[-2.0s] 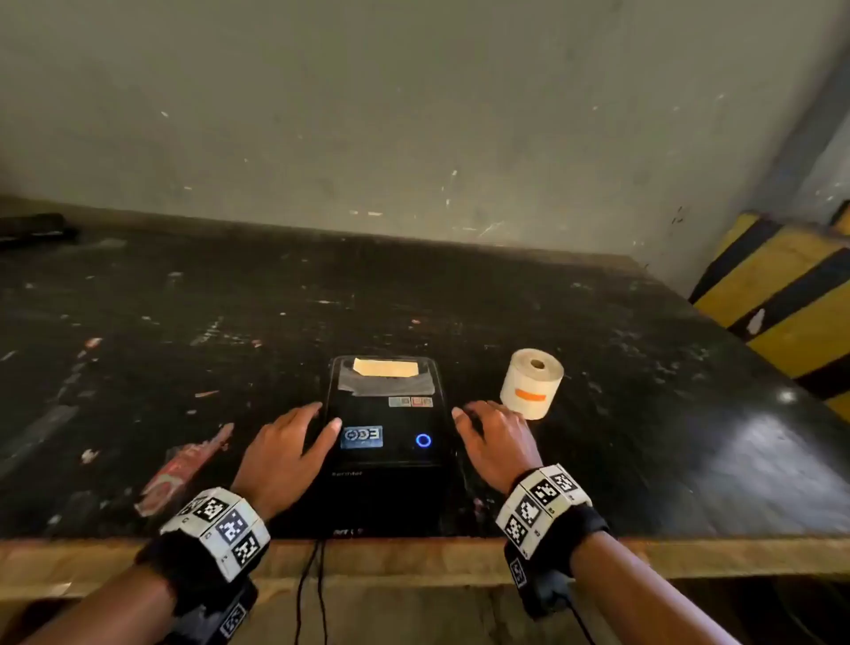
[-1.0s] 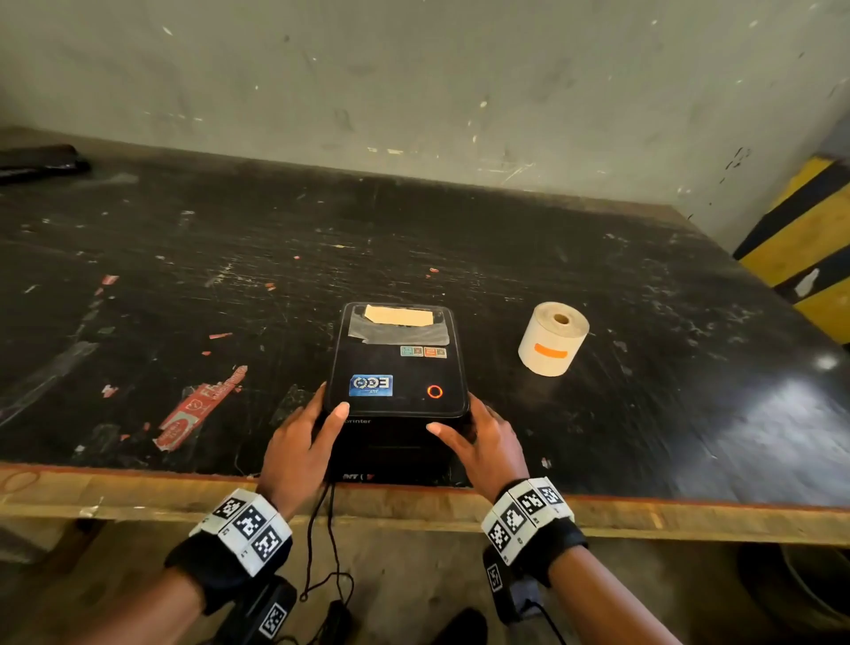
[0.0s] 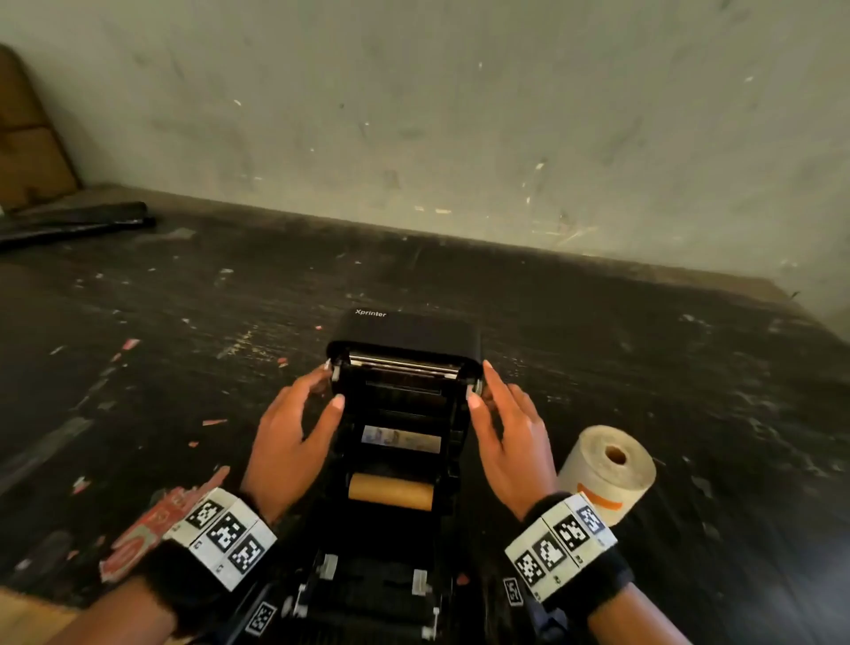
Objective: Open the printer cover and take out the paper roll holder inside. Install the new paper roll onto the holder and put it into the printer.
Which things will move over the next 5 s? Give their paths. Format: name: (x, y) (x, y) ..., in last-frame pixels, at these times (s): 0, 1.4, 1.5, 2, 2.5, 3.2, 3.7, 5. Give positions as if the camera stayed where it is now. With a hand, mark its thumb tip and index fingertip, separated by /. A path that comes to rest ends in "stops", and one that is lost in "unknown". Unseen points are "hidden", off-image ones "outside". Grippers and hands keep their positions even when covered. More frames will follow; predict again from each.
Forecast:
white paper roll: (607, 475) (607, 475) (607, 475) (607, 475) (607, 475) (607, 475) (607, 475) (655, 505)
brown cardboard core: (390, 491) (556, 529) (613, 553) (687, 605) (689, 621) (586, 576) (593, 581) (593, 581)
black roll holder spindle: hidden (622, 541) (684, 574) (761, 618) (738, 627) (642, 635) (615, 628) (615, 628)
black holder end disc: hidden (500, 508) (564, 511) hidden hidden hidden hidden hidden
orange tape strip: (600, 500) (600, 500) (600, 500) (600, 500) (600, 500) (600, 500) (600, 500) (678, 505)
left hand: (340, 399)/(333, 366) (515, 526)/(523, 501) (576, 537)/(581, 520) (550, 541)/(528, 524) (694, 628)/(660, 585) (575, 586)/(565, 553) (579, 544)/(563, 479) (658, 520)/(660, 468)
right hand: (473, 400)/(486, 356) (618, 560)/(610, 510) (676, 589)/(661, 536) (743, 625)/(743, 613) (732, 633)/(718, 599) (680, 629)/(678, 630) (671, 572)/(663, 545) (704, 530)/(707, 483)

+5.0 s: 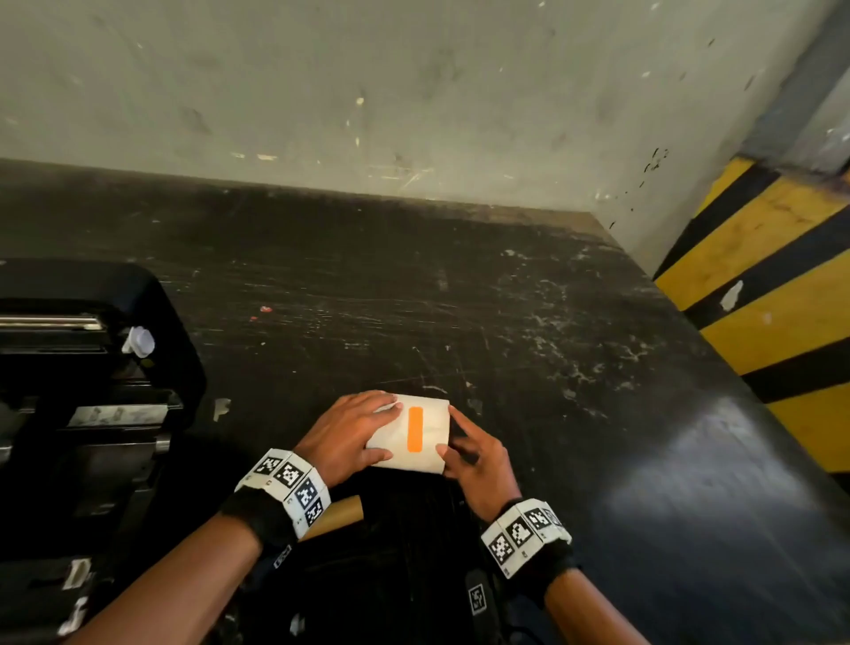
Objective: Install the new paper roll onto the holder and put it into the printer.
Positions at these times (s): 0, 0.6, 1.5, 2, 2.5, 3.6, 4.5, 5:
white paper roll: (409, 434) (397, 433) (397, 429) (397, 429) (397, 430) (391, 437) (394, 429) (397, 425)
black roll holder spindle: (353, 559) (353, 559) (353, 559) (353, 559) (353, 559) (484, 457) (474, 440) (441, 427)
orange tape strip: (416, 430) (404, 434) (463, 496) (486, 549) stops
left hand: (395, 448)/(405, 397) (380, 452)/(392, 403) (383, 445)/(393, 393) (381, 449)/(390, 397) (372, 455)/(391, 400) (361, 455)/(386, 403) (375, 450)/(389, 395) (381, 445)/(394, 392)
right hand: (439, 449)/(446, 403) (406, 439)/(405, 407) (461, 474)/(458, 476) (486, 559)/(483, 515) (391, 546)/(412, 533) (515, 460)/(527, 458) (491, 448)/(503, 446) (442, 452)/(436, 443)

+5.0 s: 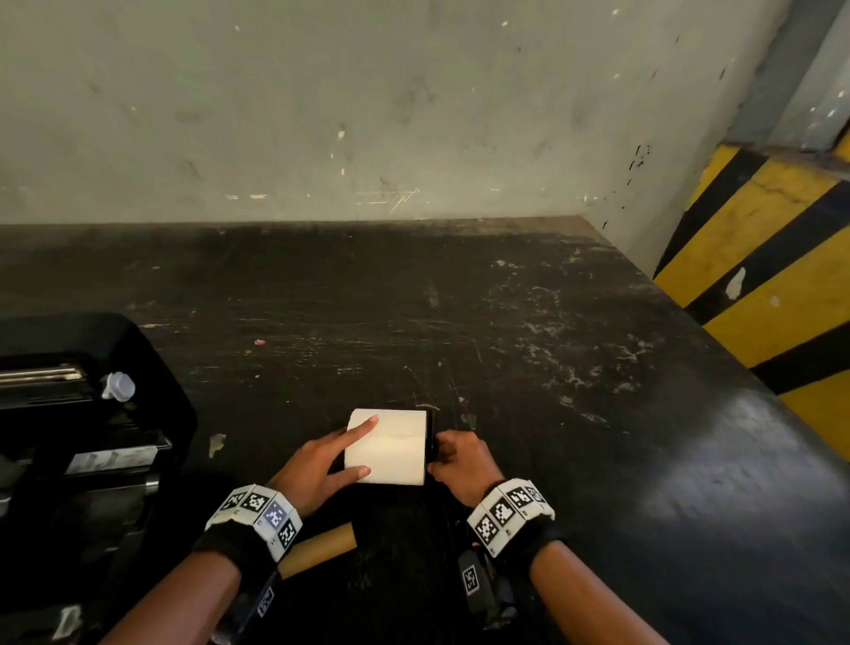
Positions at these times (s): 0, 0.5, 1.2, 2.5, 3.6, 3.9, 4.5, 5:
black holder end disc: hidden hidden hidden (317, 450) (346, 452) (342, 454) hidden hidden
left hand: (369, 468)/(378, 414) (369, 471)/(376, 418) (320, 456)/(335, 415) (315, 444)/(315, 441) (337, 458)/(350, 429) (334, 473)/(349, 409) (371, 485)/(359, 422) (363, 477)/(354, 408)
right hand: (432, 471)/(425, 462) (427, 470)/(414, 414) (400, 490)/(407, 421) (394, 489)/(407, 419) (396, 487)/(408, 419) (394, 485)/(408, 418) (396, 487)/(405, 418) (393, 478)/(401, 410)

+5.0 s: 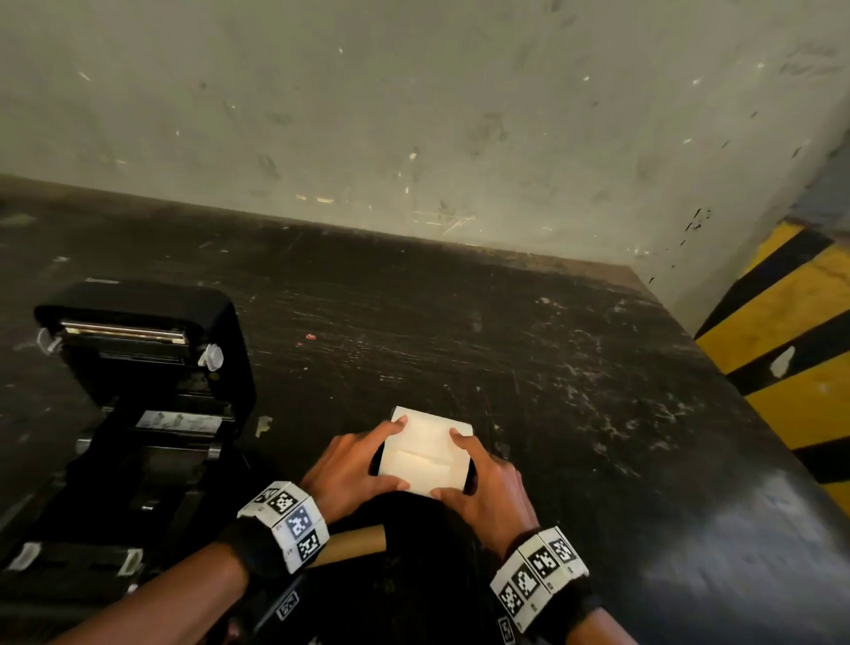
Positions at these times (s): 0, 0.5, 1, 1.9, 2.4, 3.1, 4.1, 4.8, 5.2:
white paper roll: (425, 453) (214, 436) (65, 454) (107, 467) (112, 465) (108, 476) stops
left hand: (408, 483)/(406, 417) (190, 484)/(182, 393) (27, 498)/(47, 417) (75, 505)/(98, 430) (85, 506)/(102, 432) (69, 500)/(98, 454) (52, 516)/(45, 498) (39, 540)/(30, 522) (49, 530)/(33, 516)
right hand: (436, 490)/(451, 426) (230, 483)/(246, 394) (79, 496)/(113, 416) (103, 507)/(139, 435) (109, 502)/(143, 436) (125, 505)/(145, 453) (133, 524)/(163, 480) (131, 536)/(184, 462) (131, 539)/(186, 449)

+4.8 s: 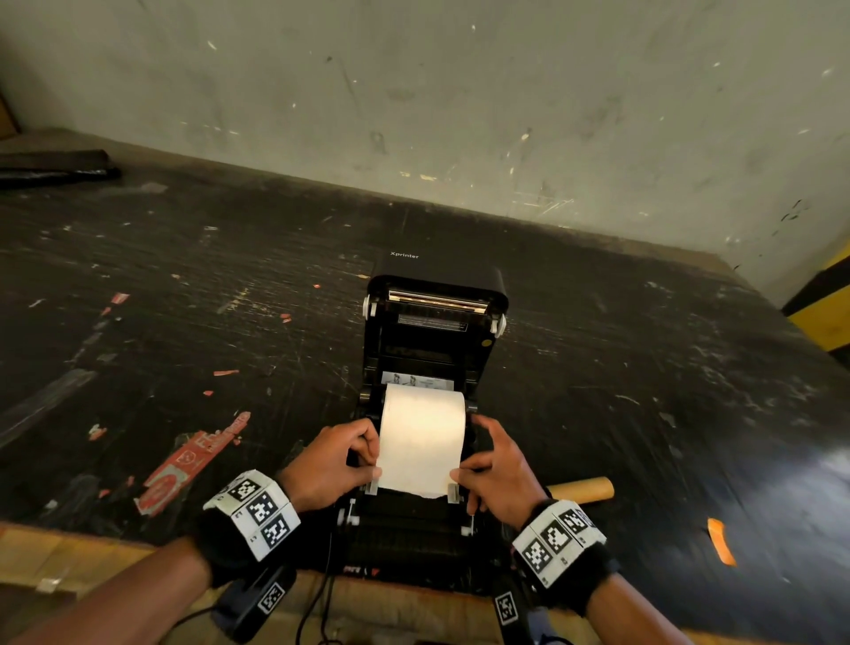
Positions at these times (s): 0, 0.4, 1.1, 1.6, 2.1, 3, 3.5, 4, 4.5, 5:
left hand: (382, 473)/(376, 457) (384, 465)/(377, 453) (383, 463)/(374, 449) (381, 466)/(374, 455) (396, 481)/(390, 471) (394, 533)/(392, 535) (392, 573)/(390, 572) (387, 618)/(384, 619) (401, 473)/(397, 468) (409, 294)/(390, 262)
right hand: (452, 473)/(468, 415) (451, 475)/(466, 405) (448, 476)/(467, 407) (454, 473)/(473, 399) (444, 494)/(443, 458) (441, 536)/(436, 536) (439, 572)/(437, 574) (432, 607)/(432, 609) (448, 472)/(447, 460) (471, 309)/(481, 278)

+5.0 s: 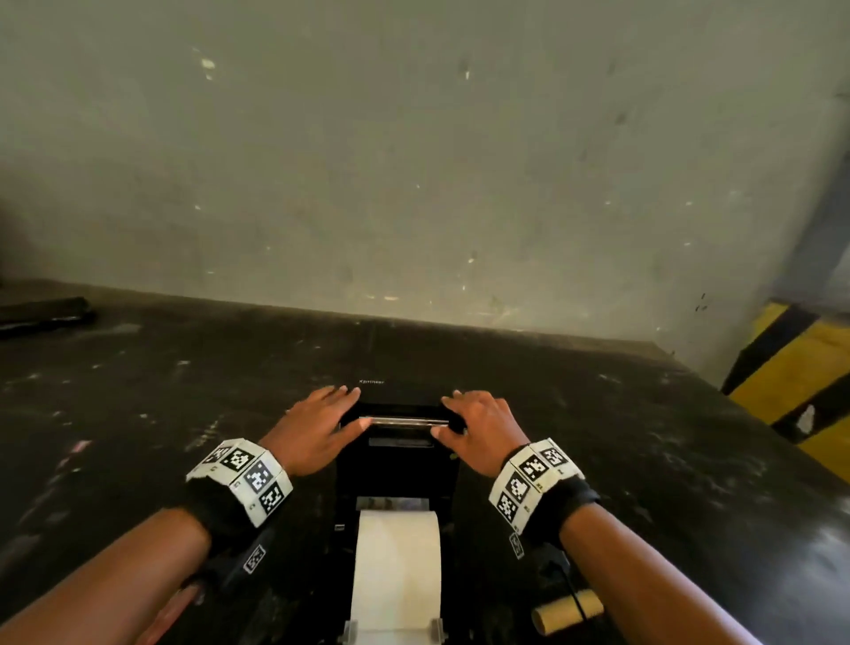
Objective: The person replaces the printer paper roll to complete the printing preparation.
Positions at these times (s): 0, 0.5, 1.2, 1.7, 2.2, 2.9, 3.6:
black printer cover: (401, 419) (405, 495) (399, 563) (399, 572) stops
left hand: (377, 420)/(359, 389) (355, 513)/(346, 457) outside/(340, 570) outside/(337, 584) stops
right hand: (434, 427)/(441, 396) (456, 510)/(468, 460) outside/(461, 565) outside/(465, 577) stops

